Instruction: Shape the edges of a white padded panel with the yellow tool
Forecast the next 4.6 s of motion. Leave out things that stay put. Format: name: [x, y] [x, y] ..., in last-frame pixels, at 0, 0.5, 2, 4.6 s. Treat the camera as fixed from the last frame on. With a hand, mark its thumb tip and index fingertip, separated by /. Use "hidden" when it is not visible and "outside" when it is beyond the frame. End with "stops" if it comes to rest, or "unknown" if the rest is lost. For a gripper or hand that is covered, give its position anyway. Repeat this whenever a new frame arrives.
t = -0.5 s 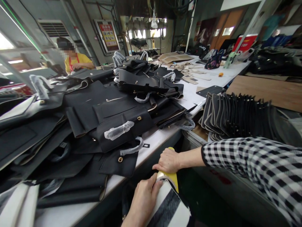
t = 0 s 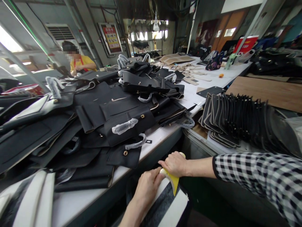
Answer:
white padded panel with black stripe: [164, 205] [153, 212] [154, 214] outside
flat yellow shaping tool: [174, 178] [173, 180] [171, 168] outside
left hand: [163, 173]/[164, 179] [162, 170]/[161, 177] [164, 171]/[167, 171] outside
right hand: [159, 163]/[167, 166] [160, 164]/[168, 170] [167, 173]/[163, 165] outside

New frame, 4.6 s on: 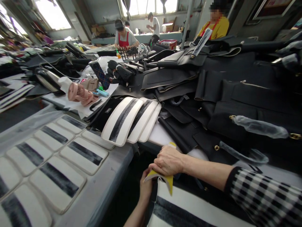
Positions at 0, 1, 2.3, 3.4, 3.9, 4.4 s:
white padded panel with black stripe: [182, 214] [190, 218] outside outside outside outside
flat yellow shaping tool: [166, 177] [168, 178] [175, 189] [181, 170] [168, 176] [192, 186]
left hand: [150, 165]/[152, 165] [160, 189]/[155, 177] [162, 190]/[161, 178] [161, 180]/[166, 174] [163, 180]/[165, 174] [164, 182]/[167, 176]
right hand: [150, 166]/[161, 166] [151, 171]/[161, 169] [156, 175]/[169, 177] [183, 179]/[176, 170] [164, 182]/[163, 178] [189, 194]/[182, 185]

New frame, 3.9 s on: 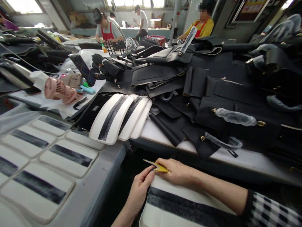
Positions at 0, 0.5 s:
white padded panel with black stripe: [189, 209] [198, 216]
flat yellow shaping tool: [159, 168] [182, 174]
right hand: [156, 173]/[155, 170] [179, 181]/[173, 174]

